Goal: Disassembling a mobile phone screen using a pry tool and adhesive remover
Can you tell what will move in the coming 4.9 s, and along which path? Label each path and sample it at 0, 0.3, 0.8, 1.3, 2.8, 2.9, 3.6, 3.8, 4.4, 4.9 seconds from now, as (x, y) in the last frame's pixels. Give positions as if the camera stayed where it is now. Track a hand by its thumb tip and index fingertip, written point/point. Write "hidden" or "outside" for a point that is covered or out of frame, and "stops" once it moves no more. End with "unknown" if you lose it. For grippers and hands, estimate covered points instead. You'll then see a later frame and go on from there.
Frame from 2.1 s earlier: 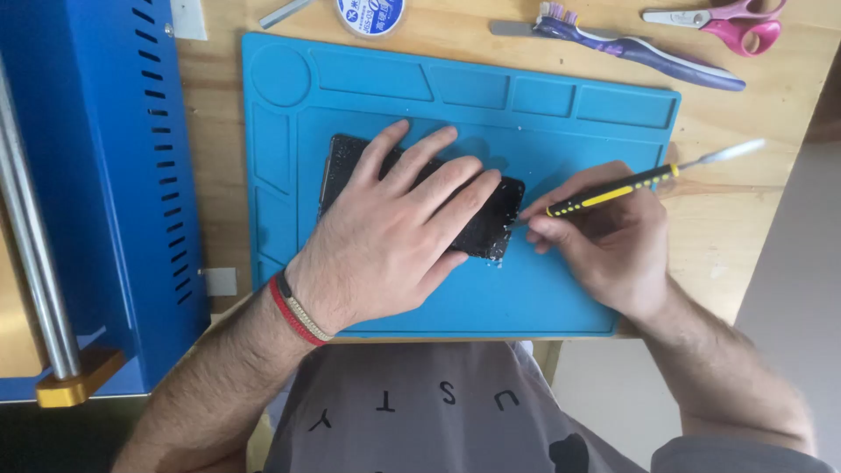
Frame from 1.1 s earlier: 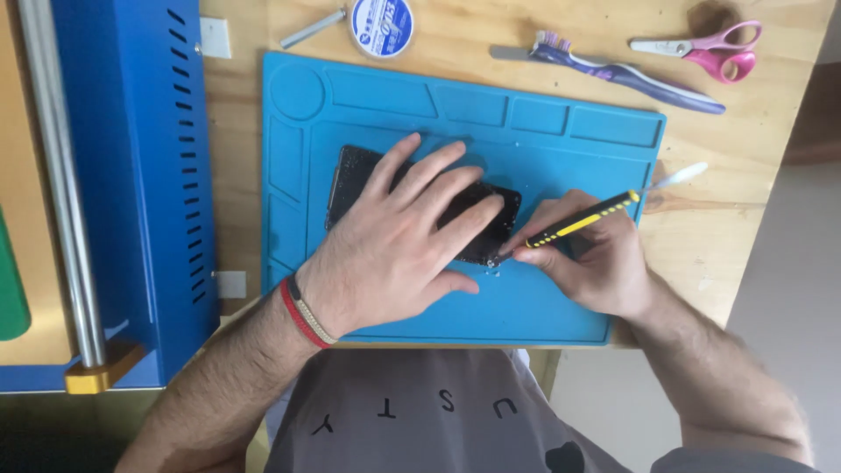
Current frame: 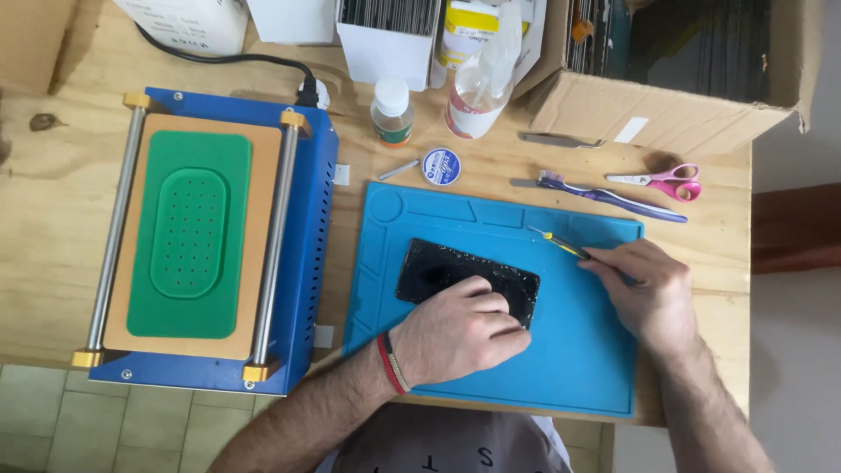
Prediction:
yellow and black pry tool: (578, 252) (549, 247) stops
clear bottle with green label: (392, 120) (392, 120) (403, 140) (529, 327) (563, 258) (567, 263) (509, 262) (508, 262) (528, 277) (527, 279)
white bottle cap: (390, 95) (390, 95) (394, 122) (557, 314) (665, 229) (665, 240) (589, 261) (587, 258) (628, 284) (624, 296)
left hand: (511, 315)/(502, 340) (533, 355)/(502, 350) (489, 333)/(516, 328) (532, 328)/(520, 318) (589, 294)/(580, 239) (594, 295)/(586, 237) (491, 242)/(514, 237) (492, 249)/(509, 239) (559, 276)/(568, 267) (577, 279)/(566, 265)
right hand: (584, 263)/(589, 252) (545, 237)/(561, 211) (372, 122)/(407, 108) (532, 299)/(566, 310) (676, 229)/(631, 229) (657, 246)/(613, 230) (540, 281)/(539, 261) (537, 274)/(539, 260) (558, 316)/(557, 270) (548, 310)/(557, 277)

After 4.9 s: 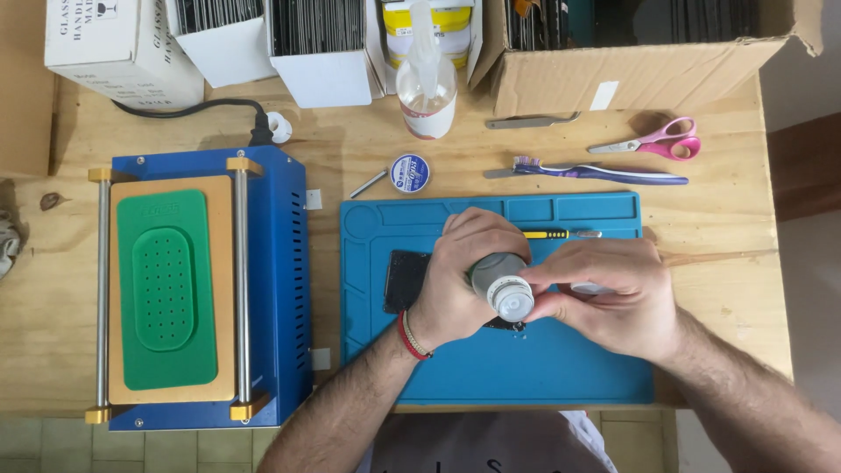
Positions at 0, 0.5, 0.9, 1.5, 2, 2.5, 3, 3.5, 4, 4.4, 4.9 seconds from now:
clear bottle with green label: (497, 279) (497, 274) (501, 274) (474, 247) (494, 259) (517, 254) (528, 276) (556, 316) (545, 316) (546, 288) (576, 338)
white bottle cap: (593, 286) (595, 273) (574, 243) (551, 209) (536, 187) stops
left hand: (546, 273)/(533, 260) (539, 257)/(521, 257) (543, 272)/(510, 259) (524, 260)/(509, 240) (531, 283)/(503, 223) (555, 287)/(534, 228) (547, 329)/(508, 258) (480, 350)/(455, 329) (417, 344)/(400, 350) (407, 337)/(384, 355) (407, 334)/(385, 354)
right hand: (516, 311)/(518, 276) (522, 293)/(524, 260) (541, 285)/(546, 276) (559, 201)/(553, 192) (510, 260)/(526, 201) (515, 276)/(518, 216) (544, 314)/(534, 245) (570, 349)/(564, 286) (541, 354)/(560, 281) (550, 319)/(571, 264) (585, 373)/(596, 307)

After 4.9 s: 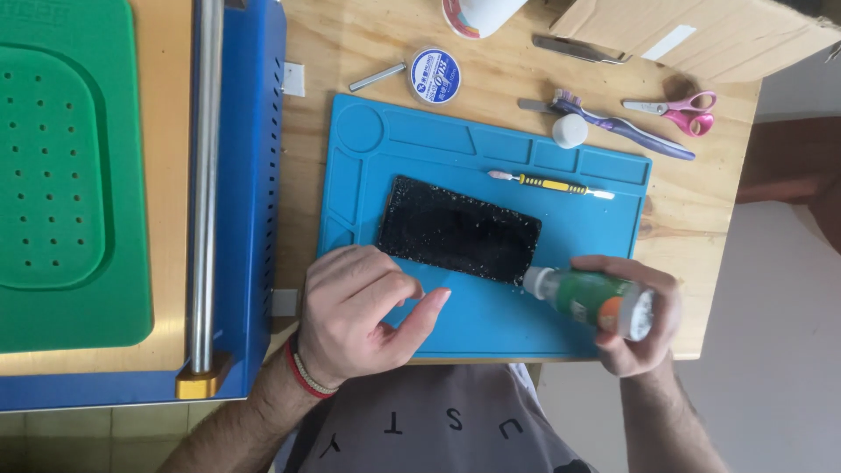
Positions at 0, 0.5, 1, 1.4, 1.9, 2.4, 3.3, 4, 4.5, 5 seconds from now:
clear bottle with green label: (593, 300) (641, 259) (551, 230) (571, 229) (526, 211) (535, 213) (585, 283) (500, 279) (549, 290) (536, 286)
left hand: (444, 285)/(405, 307) (443, 282)/(408, 305) (443, 284)/(405, 306) (446, 289)/(402, 312) (446, 292)/(399, 315) (452, 293)/(404, 318) (452, 285)/(409, 311) (429, 342)/(392, 341) (429, 342)/(390, 346) (421, 336)/(383, 344)
right hand: (601, 335)/(618, 271) (666, 301)/(673, 241) (553, 267)/(571, 203) (569, 248)/(590, 201) (524, 238)/(540, 176) (534, 237)/(552, 178) (583, 315)/(602, 250) (498, 309)/(505, 244) (543, 315)/(556, 253) (538, 318)/(538, 248)

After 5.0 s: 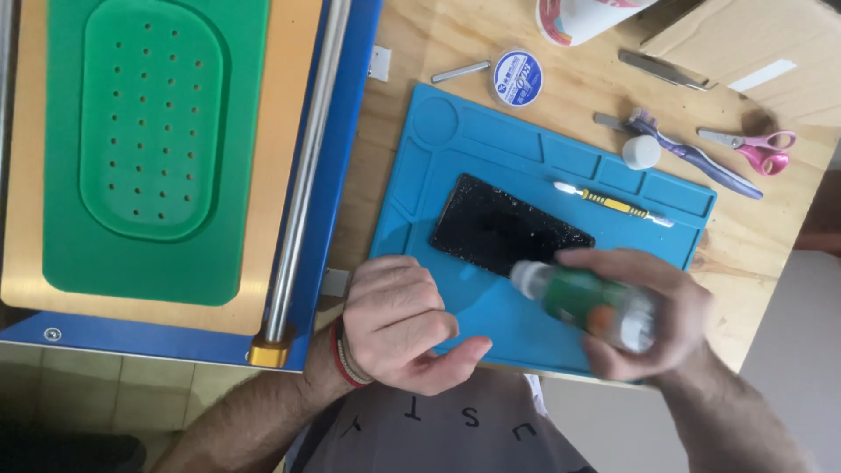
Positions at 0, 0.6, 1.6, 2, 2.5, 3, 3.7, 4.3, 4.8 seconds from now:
clear bottle with green label: (587, 302) (571, 277) (564, 254) (610, 241) (520, 196) (571, 211) (645, 253) outside (762, 145)
white bottle cap: (641, 152) (641, 152) (641, 152) (641, 152) (641, 152) (641, 152) (641, 152) (641, 152) (649, 134)
left hand: (484, 340)/(439, 341) (472, 352)/(430, 348) (475, 353)/(435, 350) (481, 348)/(437, 349) (487, 341)/(437, 344) (490, 336)/(436, 343) (494, 337)/(444, 341) (603, 289)/(590, 263) (677, 155)/(682, 112)
right hand: (584, 334)/(595, 265) (571, 317)/(586, 236) (560, 295)/(557, 205) (611, 286)/(661, 197) (511, 236)/(526, 155) (575, 261)/(601, 168) (653, 293)/(689, 219) outside (785, 187)/(777, 131)

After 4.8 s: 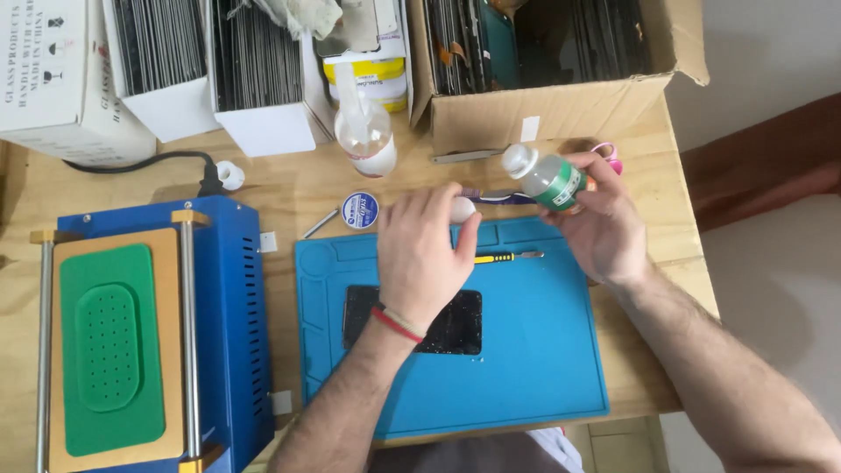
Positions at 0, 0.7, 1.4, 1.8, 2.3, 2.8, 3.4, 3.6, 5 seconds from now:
clear bottle with green label: (551, 180) (507, 226) (507, 223) (479, 272) (546, 349) (830, 340) hidden hidden hidden
white bottle cap: (460, 209) (456, 215) (470, 187) (430, 257) (518, 299) outside hidden hidden hidden
left hand: (475, 218)/(458, 191) (460, 222)/(455, 186) (415, 211)/(425, 185) (449, 237)/(474, 193) (473, 254)/(473, 187) (463, 238)/(454, 235) (460, 229)/(448, 220) (441, 228)/(430, 220) (429, 347)/(444, 283)
right hand: (583, 203)/(560, 166) (529, 241)/(508, 203) (539, 216)/(498, 235) (484, 302)/(478, 244) (603, 347)/(509, 371) (806, 312)/(839, 331) (671, 387)/(656, 382) (681, 375)/(670, 374) (494, 266)/(493, 243)

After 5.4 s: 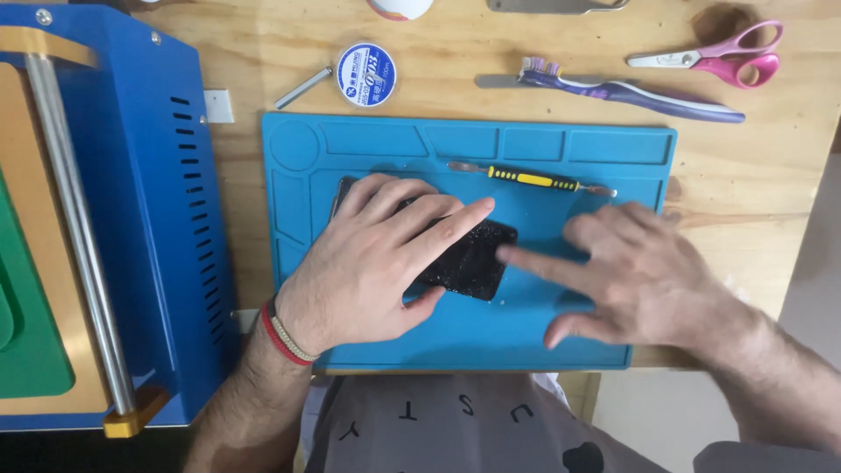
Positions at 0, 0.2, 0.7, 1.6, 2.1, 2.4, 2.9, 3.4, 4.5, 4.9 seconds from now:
black cracked phone screen: (420, 239) (420, 238) (421, 238) (414, 240) (415, 240) (410, 242) (406, 249) (403, 258) stops
left hand: (441, 285)/(485, 202) (440, 289)/(485, 206) (444, 286)/(486, 210) (430, 278)/(483, 207) (445, 274)/(480, 209) (430, 279)/(481, 215) (414, 284)/(447, 186) (390, 288)/(415, 200) (400, 297)/(303, 205) (384, 282)/(296, 198)
right hand: (550, 349)/(510, 252) (542, 345)/(518, 233) (542, 345)/(508, 253) (517, 328)/(491, 228) (509, 382)/(463, 292) (494, 380)/(446, 283) (514, 378)/(479, 280) (453, 381)/(460, 283) (360, 350)/(370, 251) (331, 335)/(356, 219)

